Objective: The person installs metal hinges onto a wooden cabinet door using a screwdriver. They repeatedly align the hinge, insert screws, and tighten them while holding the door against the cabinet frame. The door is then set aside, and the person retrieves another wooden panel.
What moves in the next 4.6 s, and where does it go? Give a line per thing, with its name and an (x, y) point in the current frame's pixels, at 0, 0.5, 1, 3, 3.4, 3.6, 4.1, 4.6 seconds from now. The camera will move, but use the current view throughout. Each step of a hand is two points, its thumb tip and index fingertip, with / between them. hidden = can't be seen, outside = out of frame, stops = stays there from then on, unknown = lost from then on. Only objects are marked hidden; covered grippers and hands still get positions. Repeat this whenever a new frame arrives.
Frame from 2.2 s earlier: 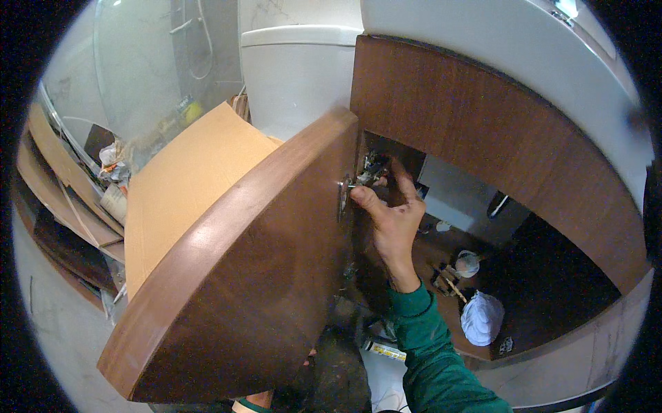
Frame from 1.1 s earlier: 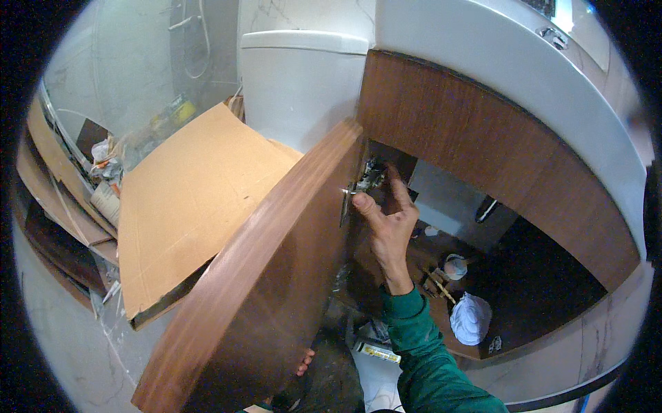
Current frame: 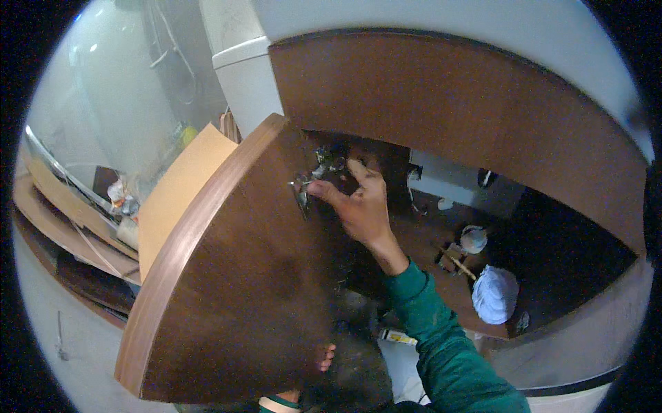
right hand: (311, 186)/(330, 173) (306, 185)/(321, 166) (307, 179)/(327, 168) (370, 121)/(379, 112) (363, 126)/(375, 112) (359, 156)/(367, 136) (319, 185)/(346, 149) (320, 182)/(342, 149)

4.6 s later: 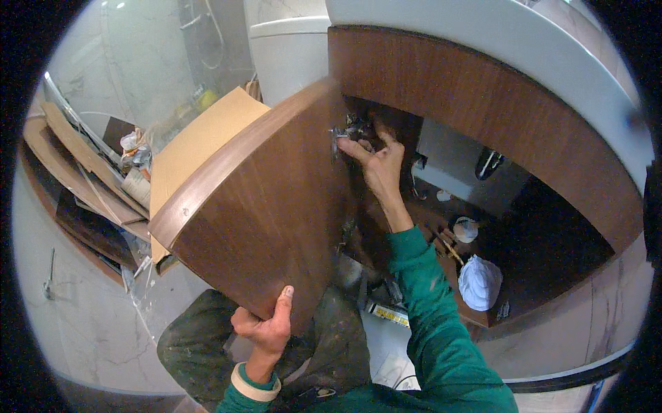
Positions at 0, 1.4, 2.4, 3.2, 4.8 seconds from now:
brown wooden cabinet door with hinges: (265, 204) (259, 204) (249, 208) (277, 208) hidden
left hand: (285, 291)/(277, 289) (266, 282)/(260, 279) (246, 264)/(239, 258) (209, 212)/(194, 201) unknown
right hand: (342, 139)/(363, 119) (357, 285)/(360, 277) (400, 343)/(402, 338) (412, 354)/(420, 344) (412, 355)/(419, 345)

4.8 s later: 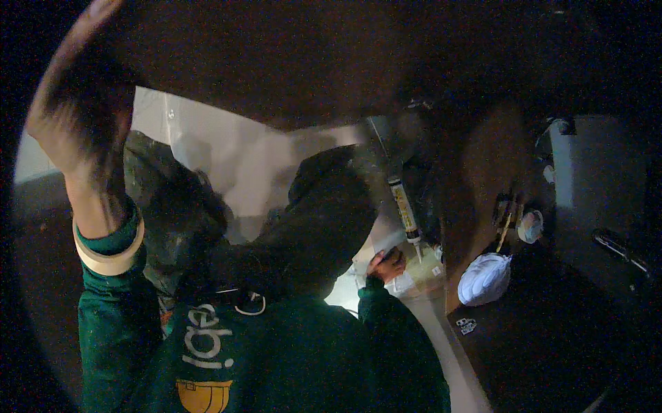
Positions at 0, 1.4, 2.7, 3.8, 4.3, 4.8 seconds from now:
right hand: (383, 252)/(398, 248) (502, 93)/(514, 89) (546, 27)/(547, 30) (556, 23)/(554, 38) (547, 22)/(553, 33) (542, 30)/(546, 36)

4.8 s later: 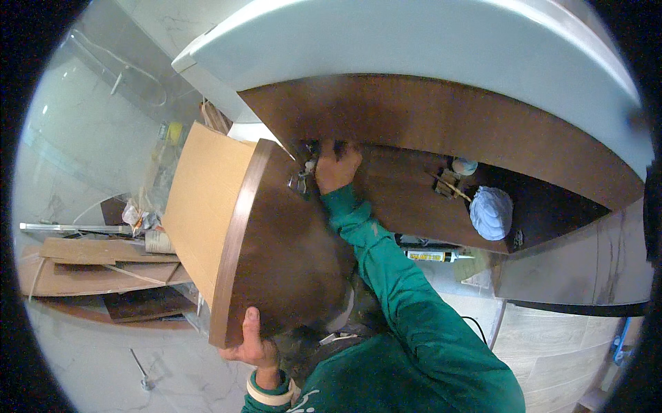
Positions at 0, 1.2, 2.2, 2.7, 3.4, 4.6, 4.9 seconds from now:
left hand: (247, 310)/(236, 303) (253, 318)/(234, 313) (248, 315)/(236, 307) (262, 320)/(246, 314) (261, 328)/(240, 326) (271, 321)/(228, 301) (270, 324)/(231, 307)
right hand: (324, 140)/(328, 136) (321, 148)/(324, 131) (318, 142)/(319, 144) (323, 139)/(328, 133) (317, 149)/(325, 149) (319, 136)/(331, 126) (320, 142)/(327, 134)

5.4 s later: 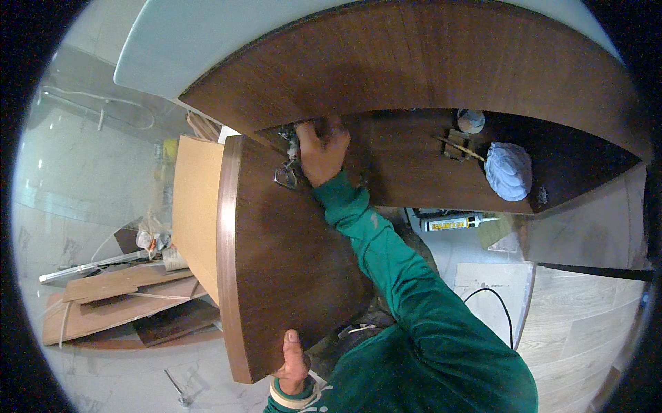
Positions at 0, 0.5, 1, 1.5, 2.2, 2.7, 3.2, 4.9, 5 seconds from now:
brown wooden cabinet door with hinges: (290, 255) (290, 254) (295, 241) (296, 242) (294, 245) (293, 247) (286, 246) stops
left hand: (290, 332)/(250, 321) (294, 328)/(260, 312) (291, 310)/(230, 336) (298, 316)/(245, 318) (296, 316)/(246, 322) (308, 317)/(249, 333) (297, 321)/(241, 316) (287, 308)/(240, 322) (288, 308)/(241, 321)
right hand: (299, 123)/(306, 113) (298, 121)/(312, 113) (307, 111)/(316, 107) (316, 89)/(322, 71) (315, 117)/(322, 115) (314, 113)/(322, 115) (311, 117)/(315, 105) (313, 125)/(316, 136) (312, 126)/(316, 136)

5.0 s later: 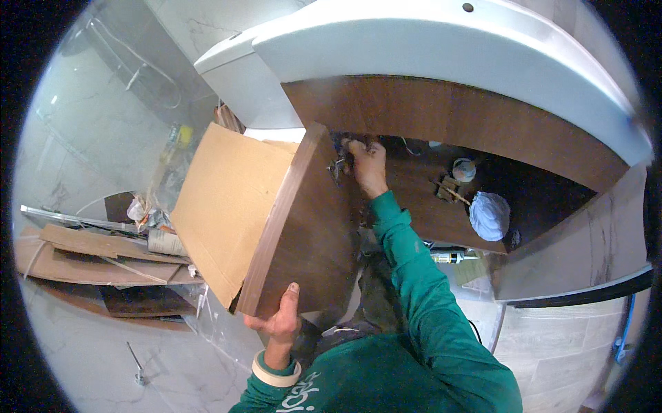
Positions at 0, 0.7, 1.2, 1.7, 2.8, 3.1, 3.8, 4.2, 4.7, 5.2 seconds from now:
left hand: (291, 286)/(249, 285) (293, 304)/(265, 297) (303, 306)/(261, 283) (307, 303)/(301, 287) (306, 302)/(307, 290) (306, 304)/(307, 292) (301, 289)/(298, 277) (300, 291)/(260, 278) (300, 295)/(280, 279) (294, 281)/(256, 271)
right hand: (345, 140)/(345, 150) (346, 136)/(348, 139) (346, 136)/(350, 138) (351, 137)/(352, 146) (356, 140)/(350, 148) (356, 141)/(351, 150) (348, 143)/(352, 147) (358, 141)/(355, 135) (352, 118)/(352, 107) (359, 120)/(360, 112)

